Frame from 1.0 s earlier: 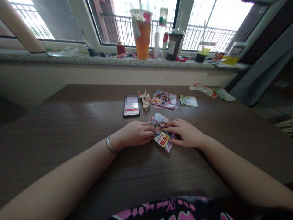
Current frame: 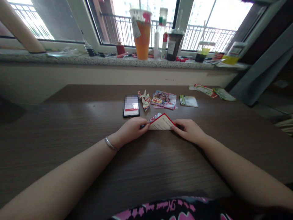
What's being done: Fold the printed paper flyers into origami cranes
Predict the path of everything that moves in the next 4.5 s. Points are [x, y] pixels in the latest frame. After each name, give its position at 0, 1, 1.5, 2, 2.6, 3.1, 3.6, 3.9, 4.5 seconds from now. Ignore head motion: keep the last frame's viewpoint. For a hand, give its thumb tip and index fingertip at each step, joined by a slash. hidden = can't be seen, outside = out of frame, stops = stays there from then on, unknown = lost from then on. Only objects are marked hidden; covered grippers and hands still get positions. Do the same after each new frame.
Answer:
colorful printed paper flyer: [161, 123] [158, 123] [160, 122] [159, 124] [157, 126] [159, 126] [161, 139] [161, 140] [160, 138]
left hand: [150, 125]/[148, 129] [149, 122]/[147, 123] [151, 130]/[155, 121] [149, 127]/[155, 121] [153, 127]/[152, 128] [154, 131]/[157, 125] [157, 140]/[163, 135] [155, 139]/[163, 131] [152, 132]/[156, 123]
right hand: [172, 127]/[169, 127] [171, 129]/[165, 122] [171, 128]/[167, 123] [169, 131]/[162, 126] [168, 131]/[160, 126] [169, 128]/[162, 124] [168, 131]/[162, 126] [169, 141]/[162, 133] [167, 139]/[159, 131]

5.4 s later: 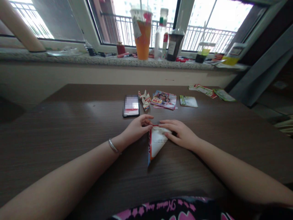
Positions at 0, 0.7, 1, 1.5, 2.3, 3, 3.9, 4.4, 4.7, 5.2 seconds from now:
colorful printed paper flyer: [157, 141] [158, 134] [158, 134] [158, 135] [155, 138] [149, 137] stops
left hand: [152, 127]/[154, 119] [158, 127]/[157, 125] [157, 126]/[157, 129] [158, 125]/[154, 130] [156, 127]/[156, 127] [150, 124]/[150, 126] [148, 126]/[148, 127] stops
right hand: [165, 134]/[158, 127] [165, 129]/[164, 131] [165, 129]/[163, 130] [165, 129]/[162, 129] [165, 129]/[162, 130] [161, 140]/[155, 137] [161, 142]/[153, 138] [160, 142]/[153, 139] [160, 144]/[152, 141] [160, 144]/[156, 144]

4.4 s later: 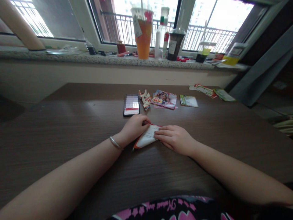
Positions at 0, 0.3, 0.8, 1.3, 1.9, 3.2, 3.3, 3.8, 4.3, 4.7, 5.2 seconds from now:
colorful printed paper flyer: [148, 136] [149, 136] [149, 135] [150, 135] [158, 122] [159, 122] [160, 123] [160, 124] stops
left hand: [149, 125]/[150, 125] [149, 124]/[150, 125] [149, 124]/[149, 125] [148, 124]/[149, 125] [157, 130]/[156, 131] [155, 135]/[160, 133] stops
right hand: [161, 141]/[154, 138] [160, 143]/[153, 141] [161, 143]/[157, 143] [161, 146]/[158, 145] [163, 136]/[159, 133] [166, 135]/[162, 133] [167, 134]/[163, 133] [172, 133]/[170, 134] [177, 132]/[175, 135] [181, 133]/[180, 136] [185, 134]/[182, 136]

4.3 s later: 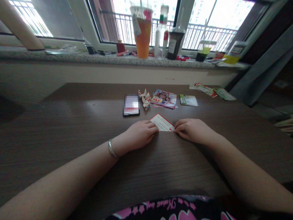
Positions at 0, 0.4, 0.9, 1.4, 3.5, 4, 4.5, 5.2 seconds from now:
right hand: [178, 132]/[176, 134] [182, 132]/[180, 135] [186, 133]/[183, 135] [175, 130]/[168, 129] [170, 135]/[163, 133] [170, 135]/[164, 133] [171, 133]/[166, 132] [165, 131]/[165, 122]

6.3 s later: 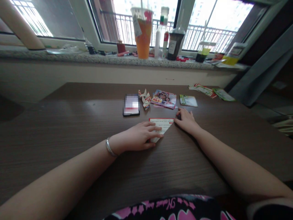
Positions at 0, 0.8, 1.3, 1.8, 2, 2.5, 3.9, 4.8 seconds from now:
left hand: [155, 145]/[163, 138] [156, 142]/[164, 136] [155, 140]/[161, 128] [155, 134]/[155, 119] [153, 130]/[153, 117] [152, 128]/[154, 125] [156, 130]/[159, 127] [153, 131]/[155, 116]
right hand: [175, 119]/[176, 117] [175, 118]/[172, 116] [172, 122]/[169, 114] [167, 128]/[164, 121] [164, 134]/[159, 128] [163, 134]/[163, 119] [165, 131]/[163, 131] [167, 125]/[168, 126]

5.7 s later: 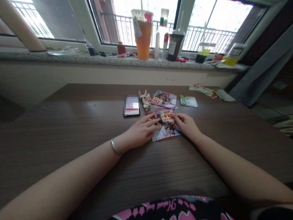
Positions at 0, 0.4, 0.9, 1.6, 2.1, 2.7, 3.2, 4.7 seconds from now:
colorful printed paper flyer: [165, 125] [163, 126] [161, 125] [159, 123] stops
left hand: [153, 132]/[162, 129] [153, 136]/[160, 131] [155, 139]/[163, 128] [156, 138]/[161, 129] [157, 139]/[158, 133] [159, 139]/[156, 137] [157, 132]/[155, 134] [151, 127]/[149, 128]
right hand: [174, 117]/[171, 118] [171, 122]/[169, 118] [170, 126]/[166, 123] [167, 137]/[162, 133] [167, 136]/[164, 136] [166, 135]/[165, 136] [167, 135]/[165, 137] [167, 133]/[164, 132]

